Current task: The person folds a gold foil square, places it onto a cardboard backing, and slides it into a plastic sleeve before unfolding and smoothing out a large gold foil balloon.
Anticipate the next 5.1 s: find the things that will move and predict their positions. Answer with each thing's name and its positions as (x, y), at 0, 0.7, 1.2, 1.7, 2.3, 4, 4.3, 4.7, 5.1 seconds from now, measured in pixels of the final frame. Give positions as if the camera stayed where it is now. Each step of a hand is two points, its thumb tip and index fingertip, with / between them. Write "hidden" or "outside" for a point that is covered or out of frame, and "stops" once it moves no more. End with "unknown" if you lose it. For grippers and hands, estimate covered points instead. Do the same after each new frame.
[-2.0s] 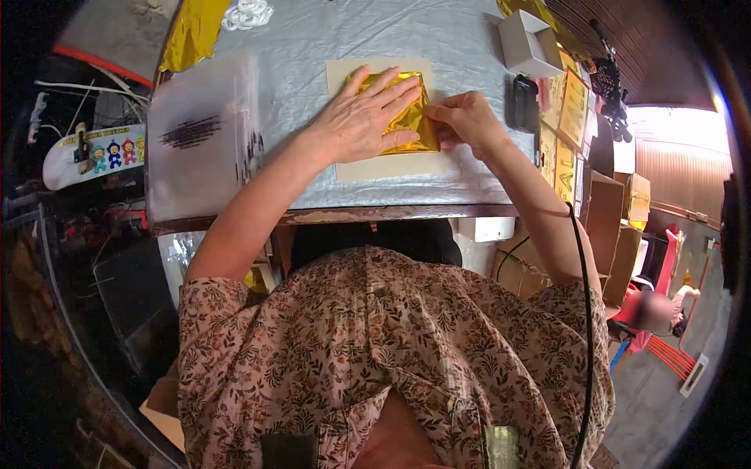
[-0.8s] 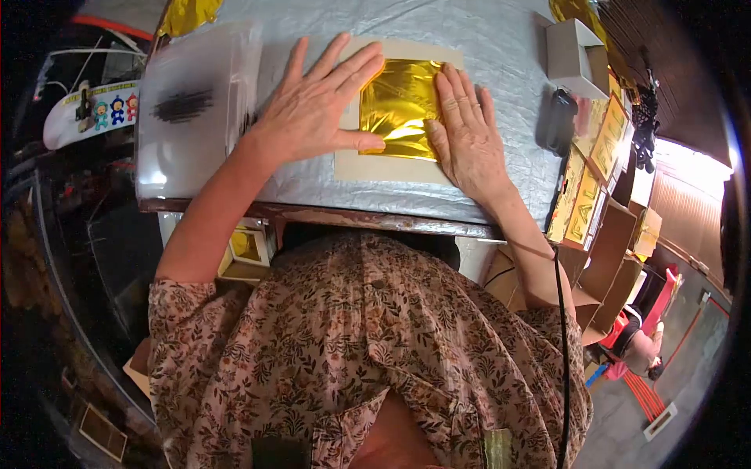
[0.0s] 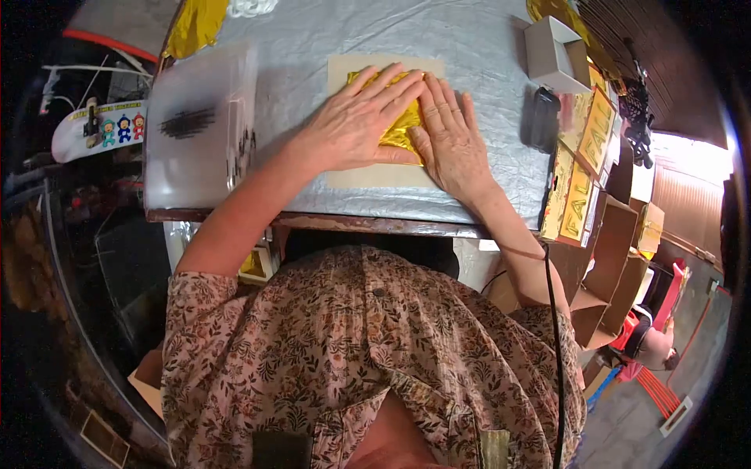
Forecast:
folded gold foil square: (394, 118) (394, 118) (394, 118) (394, 118) (417, 119) (497, 201) (495, 200) (493, 199) (470, 196)
beige cardboard backing: (387, 121) (387, 121) (387, 121) (392, 120) (410, 120) (487, 196) (487, 198) (486, 199) (461, 199)
right hand: (413, 130)/(425, 83) (450, 83)/(459, 69) (444, 122)/(457, 124) (436, 121)/(431, 127) (456, 139)/(447, 146) (530, 222)/(520, 222) unknown

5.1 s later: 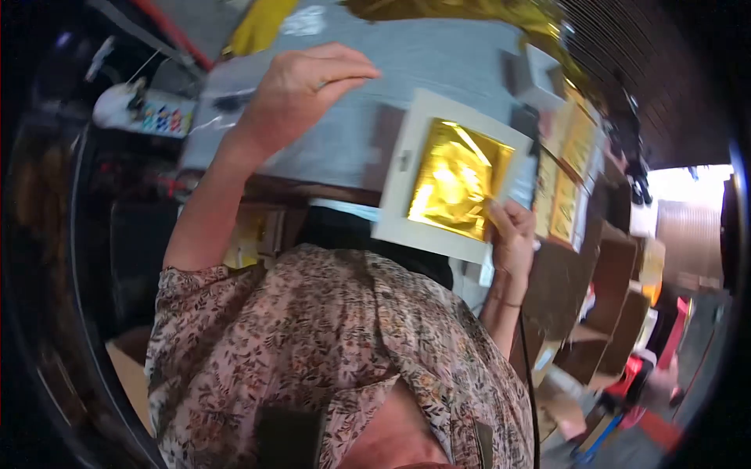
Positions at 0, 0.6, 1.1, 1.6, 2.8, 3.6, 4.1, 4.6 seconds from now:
folded gold foil square: (460, 178) (464, 131) (442, 131) (463, 138) (454, 154) (453, 140) (456, 135) (446, 132)
beige cardboard backing: (452, 178) (455, 131) (431, 134) (454, 141) (449, 158) (449, 146) (453, 141) (440, 135)
clear plastic sleeve: (232, 111) (249, 111) (248, 111) (234, 123) (358, 126) (359, 119) (362, 122) (360, 114)
left hand: (357, 85)/(364, 73) (237, 143)/(234, 124) (237, 141)/(236, 130) (216, 77)/(210, 74) (395, 139)/(380, 126) (389, 134)/(383, 132) (389, 143)/(379, 142) (395, 129)/(384, 127)
right hand: (490, 204)/(486, 212) (490, 166)/(484, 159) (470, 160)/(462, 161) (491, 169)/(487, 172) (485, 166)/(488, 183) (482, 154)/(485, 172) (488, 146)/(487, 159) (473, 144)/(472, 161)

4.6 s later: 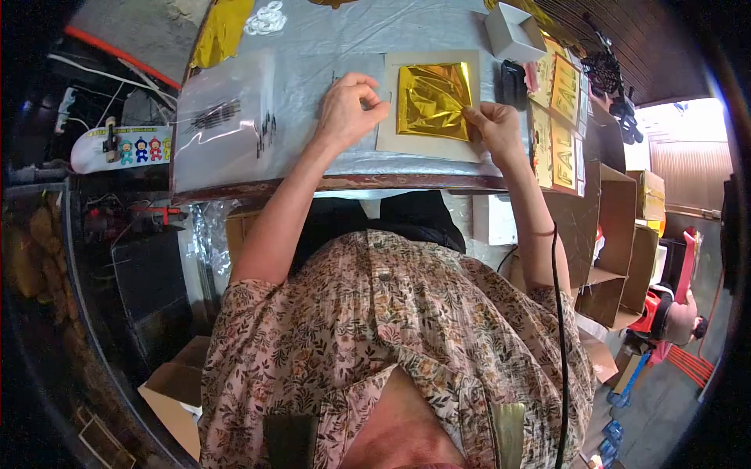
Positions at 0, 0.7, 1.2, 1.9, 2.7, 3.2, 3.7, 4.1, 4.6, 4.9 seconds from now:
folded gold foil square: (434, 101) (397, 90) (407, 74) (368, 93) (369, 103) (360, 109) (408, 99) (410, 125) (397, 118) (401, 117)
beige cardboard backing: (429, 104) (393, 96) (398, 77) (360, 95) (357, 101) (353, 108) (403, 98) (405, 122) (400, 113) (404, 114)
clear plastic sleeve: (344, 98) (361, 91) (378, 71) (342, 93) (356, 99) (357, 103) (408, 95) (411, 121) (406, 112) (408, 113)
left hand: (383, 106)/(371, 107) (377, 96)/(369, 99) (323, 74)/(360, 58) (369, 78)/(392, 71) (358, 92)/(381, 78) (356, 95)/(377, 78) (334, 86)/(364, 86) (362, 107)/(378, 96) (382, 126)/(381, 103) (387, 126)/(388, 107)
right hand: (463, 108)/(466, 125) (425, 98)/(426, 107) (449, 95)/(443, 100) (410, 108)/(418, 108) (412, 113)/(425, 111) (407, 114)/(414, 110) (460, 106)/(462, 100) (457, 160)/(451, 146) (437, 154)/(435, 141) (433, 161)/(431, 147)

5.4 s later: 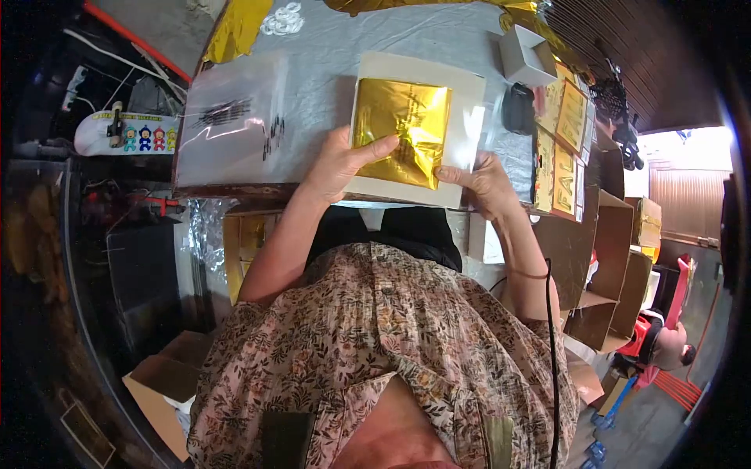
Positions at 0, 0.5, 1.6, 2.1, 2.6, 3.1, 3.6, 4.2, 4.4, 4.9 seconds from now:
folded gold foil square: (401, 131) (401, 163) (411, 131) (406, 132) (408, 114) (409, 123) (418, 133) (413, 139) stops
beige cardboard backing: (411, 131) (408, 150) (404, 121) (401, 121) (404, 105) (406, 113) (416, 124) (410, 133) stops
clear plastic sleeve: (415, 131) (408, 150) (404, 115) (401, 116) (404, 101) (407, 108) (417, 119) (410, 132) stops
left hand: (390, 140)/(395, 131) (406, 101)/(405, 90) (380, 57)/(398, 62) (376, 54)/(392, 66) (361, 45)/(383, 51) (362, 48)/(382, 55) (373, 53)/(393, 60) (363, 86)/(375, 80) (362, 88)/(380, 81) (351, 98)/(380, 89)
right hand: (438, 176)/(438, 161) (461, 163)/(457, 152) (466, 84)/(472, 71) (394, 63)/(390, 48) (509, 35)/(500, 29) (634, 252)/(644, 239) (468, 97)/(464, 79) (454, 96)/(452, 91) (462, 100)/(456, 93) (456, 112)/(445, 86)

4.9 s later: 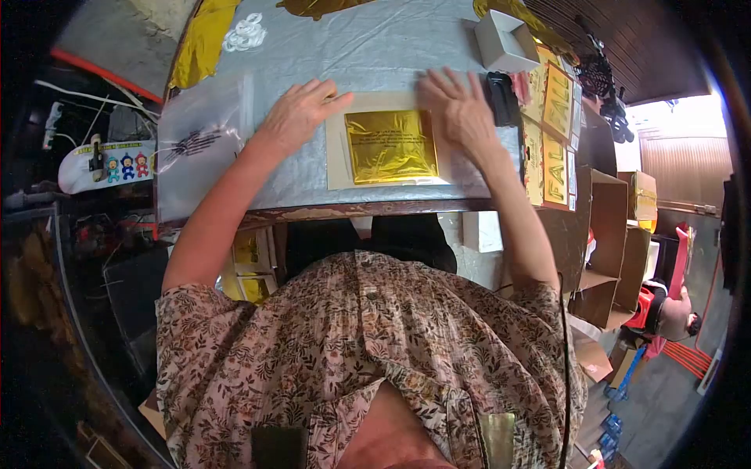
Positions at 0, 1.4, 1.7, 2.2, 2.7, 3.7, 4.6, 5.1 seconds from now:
folded gold foil square: (391, 145) (394, 143) (397, 141) (256, 215) (163, 286) hidden hidden hidden
beige cardboard backing: (387, 140) (389, 140) (390, 131) (246, 206) (162, 292) hidden hidden hidden
thin white straw: (344, 154) hidden hidden (215, 234) hidden hidden hidden hidden
clear plastic sleeve: (387, 140) (389, 140) (390, 131) (246, 206) (162, 292) hidden hidden hidden
left hand: (321, 110)/(350, 97) (413, 98)/(391, 89) (367, 91)/(343, 93) (148, 217)/(167, 202) (170, 335)/(169, 324) (290, 284)/(289, 281) (172, 160)/(171, 144) (311, 7)/outside
right hand: (434, 111)/(420, 85) (431, 107)/(445, 82) (460, 79)/(446, 76) (293, 61)/(284, 56) (396, 107)/(387, 103) (404, 138)/(395, 138) (635, 324)/(635, 314) (670, 241)/(668, 226)

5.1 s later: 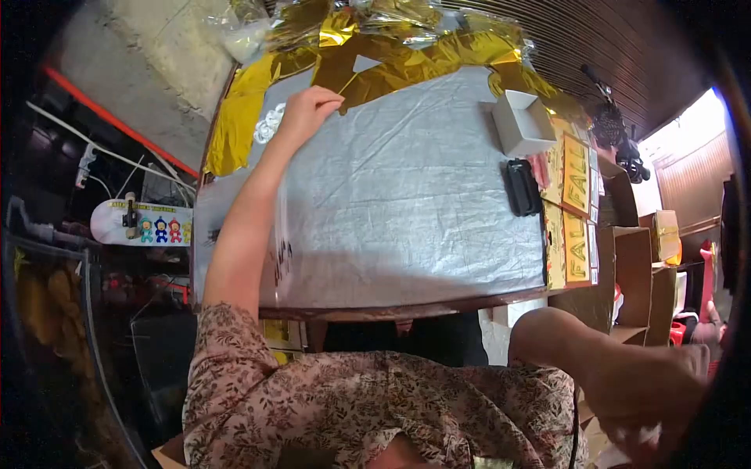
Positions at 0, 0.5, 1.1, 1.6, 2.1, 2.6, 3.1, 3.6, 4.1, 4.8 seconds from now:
large gold foil balloon: (358, 73) (357, 72) (360, 70) (356, 66) (348, 67) (354, 74) (357, 75) (361, 77) (390, 41) outside
left hand: (337, 104)/(338, 95) (350, 92)/(347, 91) (342, 84)/(341, 79) (341, 82)/(347, 69) (331, 82)/(333, 72) (338, 92)/(338, 86) (326, 82)/(330, 65) (317, 89)/(327, 87) (388, 62)/(366, 39) (402, 72)/(380, 43)
right hand: (681, 308)/(680, 294) (392, 78)/(390, 73) (371, 88)/(372, 80) (346, 85)/(351, 76) (365, 59)/(360, 66) (342, 93)/(348, 94) (380, 65)/(375, 67) (400, 65)/(397, 64) (417, 33)/(410, 33) unknown

